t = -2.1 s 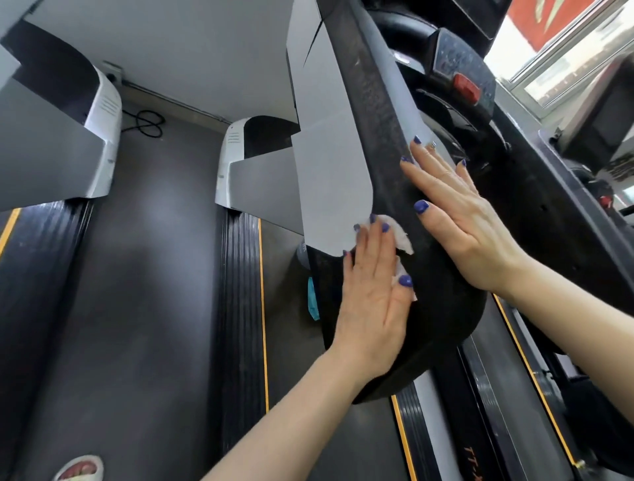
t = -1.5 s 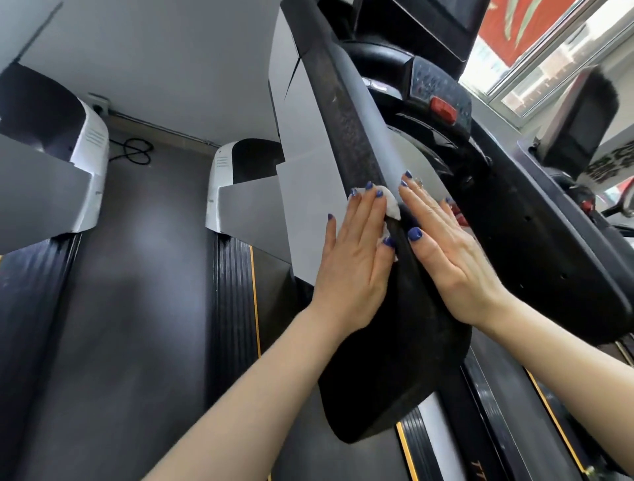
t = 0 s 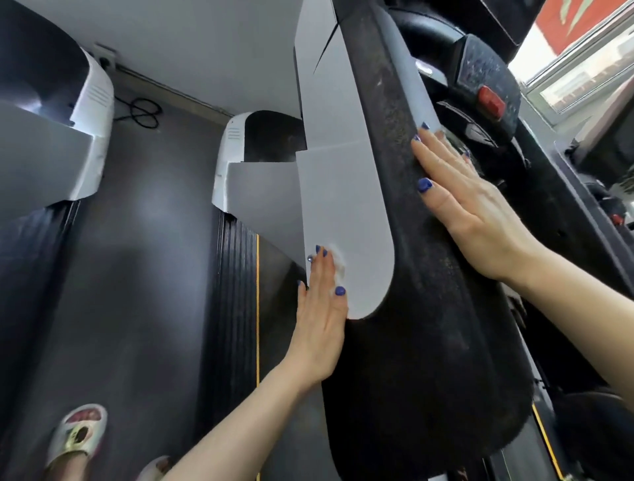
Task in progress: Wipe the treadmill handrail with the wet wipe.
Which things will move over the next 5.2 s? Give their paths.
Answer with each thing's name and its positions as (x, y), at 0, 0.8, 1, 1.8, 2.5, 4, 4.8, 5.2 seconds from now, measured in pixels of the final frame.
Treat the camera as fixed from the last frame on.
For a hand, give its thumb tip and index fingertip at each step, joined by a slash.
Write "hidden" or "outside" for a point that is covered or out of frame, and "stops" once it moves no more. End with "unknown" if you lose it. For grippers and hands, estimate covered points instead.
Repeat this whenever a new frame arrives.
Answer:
white wet wipe: (335, 265) (364, 228) (346, 223) (367, 218) (331, 174) (330, 141) (366, 202) (377, 158)
left hand: (345, 286)/(323, 249) (375, 257)/(354, 212) (350, 247)/(335, 210) (364, 247)/(354, 202) (339, 192)/(326, 163) (333, 159)/(323, 134) (374, 236)/(357, 193) (382, 191)/(366, 147)
right hand: (423, 181)/(414, 139) (393, 191)/(368, 154) (390, 167)/(363, 160) (406, 153)/(381, 142) (408, 151)/(381, 139) (409, 149)/(382, 128) (411, 147)/(388, 122) (414, 144)/(393, 111)

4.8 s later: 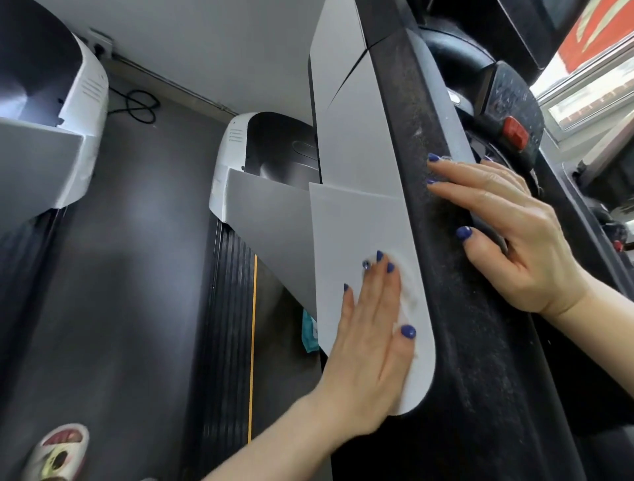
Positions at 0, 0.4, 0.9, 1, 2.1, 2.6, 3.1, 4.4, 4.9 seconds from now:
white wet wipe: (400, 278) (416, 228) (457, 185) (458, 174) (431, 131) (339, 174) (337, 160) (354, 123) (365, 76)
left hand: (409, 321)/(389, 264) (421, 268)/(402, 211) (452, 212)/(440, 161) (453, 203)/(442, 151) (427, 165)/(424, 116) (345, 189)/(334, 165) (340, 173)/(331, 150) (358, 144)/(344, 115) (368, 94)/(355, 74)
right hand: (461, 225)/(432, 189) (465, 223)/(440, 178) (489, 209)/(466, 170) (492, 206)/(471, 170) (469, 117)/(446, 102) (434, 105)/(428, 83) (430, 111)/(426, 84) stops

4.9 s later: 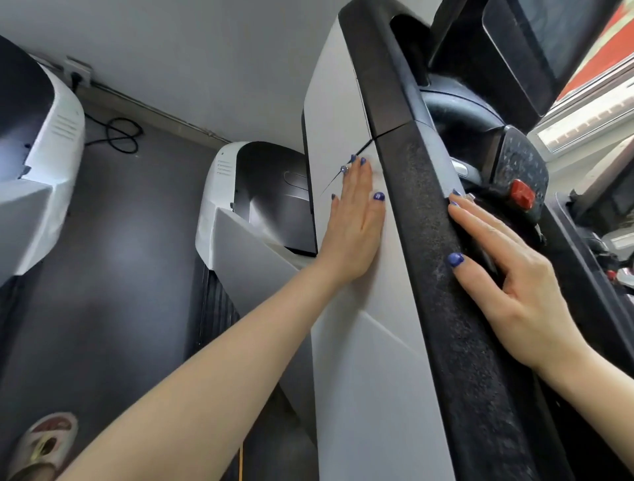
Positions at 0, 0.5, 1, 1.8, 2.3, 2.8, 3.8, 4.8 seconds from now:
white wet wipe: (371, 171) (399, 249) (432, 239) (444, 216) (443, 182) (433, 181) (402, 98) (369, 103)
left hand: (375, 194)/(358, 163) (402, 286)/(390, 235) (424, 282)/(422, 225) (432, 262)/(437, 211) (427, 202)/(444, 173) (424, 194)/(432, 155) (399, 115)/(393, 85) (369, 138)/(361, 106)
right hand: (455, 255)/(450, 204) (452, 258)/(449, 207) (482, 247)/(466, 206) (509, 242)/(472, 213) (473, 200)/(459, 172) (456, 162)/(452, 133) (450, 134)/(434, 122) (415, 90)/(405, 86)

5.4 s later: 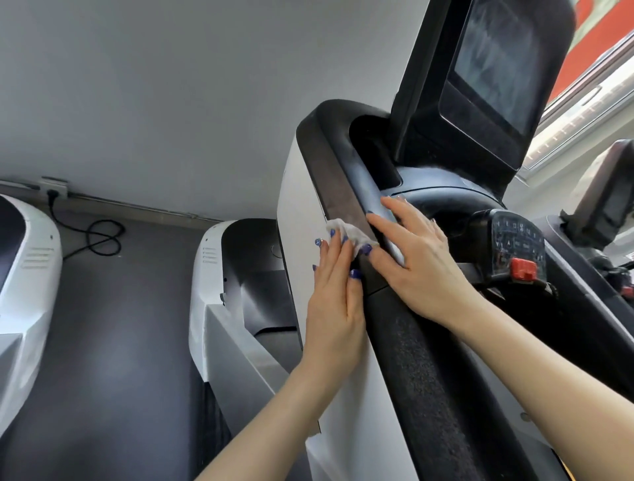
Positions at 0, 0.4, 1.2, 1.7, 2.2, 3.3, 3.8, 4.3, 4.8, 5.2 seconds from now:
white wet wipe: (349, 237) (344, 247) (370, 231) (364, 241) (305, 292) (315, 285) (289, 288) (289, 305) (294, 294) (299, 247)
left hand: (351, 271)/(344, 236) (333, 278)/(334, 244) (352, 249)/(352, 248) (356, 221)/(362, 219) (281, 288)/(299, 275) (343, 315)/(319, 278) (310, 308)/(295, 281) (310, 328)/(297, 298) (317, 325)/(306, 289) (314, 271)/(305, 239)
right hand: (371, 248)/(368, 219) (370, 238)/(367, 247) (404, 224)/(401, 230) (379, 234)/(365, 230) (372, 250)/(351, 229) (363, 251)/(346, 229) stops

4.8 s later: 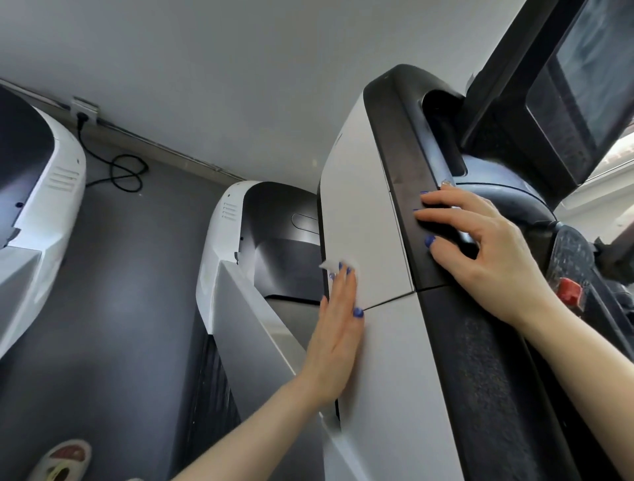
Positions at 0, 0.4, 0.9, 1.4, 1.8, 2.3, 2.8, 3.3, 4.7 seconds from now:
white wet wipe: (338, 270) (350, 220) (366, 214) (385, 238) (381, 241) (431, 153) (372, 183) (359, 162) (320, 176)
left hand: (359, 308)/(350, 267) (364, 250)/(356, 214) (386, 243)/(374, 207) (409, 279)/(396, 235) (400, 293)/(394, 245) (425, 198)/(430, 159) (392, 230)/(384, 188) (380, 198)/(366, 161) (333, 189)/(322, 172)
right hand: (432, 240)/(413, 215) (432, 239)/(416, 211) (427, 237)/(420, 200) (432, 238)/(425, 201) (435, 237)/(431, 200) (443, 186)/(437, 152) (428, 158)/(429, 135) (412, 141)/(413, 118) (398, 117)/(401, 101)

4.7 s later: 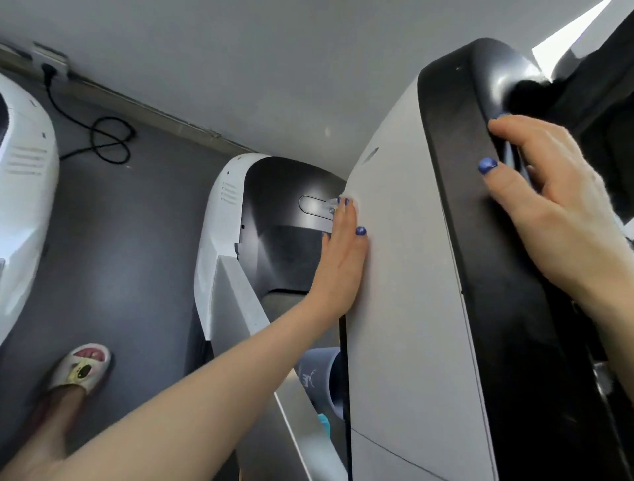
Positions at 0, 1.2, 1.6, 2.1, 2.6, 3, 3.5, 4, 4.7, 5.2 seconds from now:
white wet wipe: (344, 206) (408, 102) (469, 47) (469, 39) (501, 17) (533, 25) outside outside outside outside
left hand: (361, 231)/(347, 198) (418, 156)/(417, 110) (459, 89)/(470, 55) (457, 81)/(467, 49) (473, 37)/(502, 33) (519, 17)/(530, 45) outside outside outside outside
right hand: (490, 162)/(490, 123) (496, 159)/(492, 121) (510, 148)/(507, 105) (512, 116)/(492, 88) (518, 87)/(516, 65) (545, 97)/(545, 81) outside outside outside outside

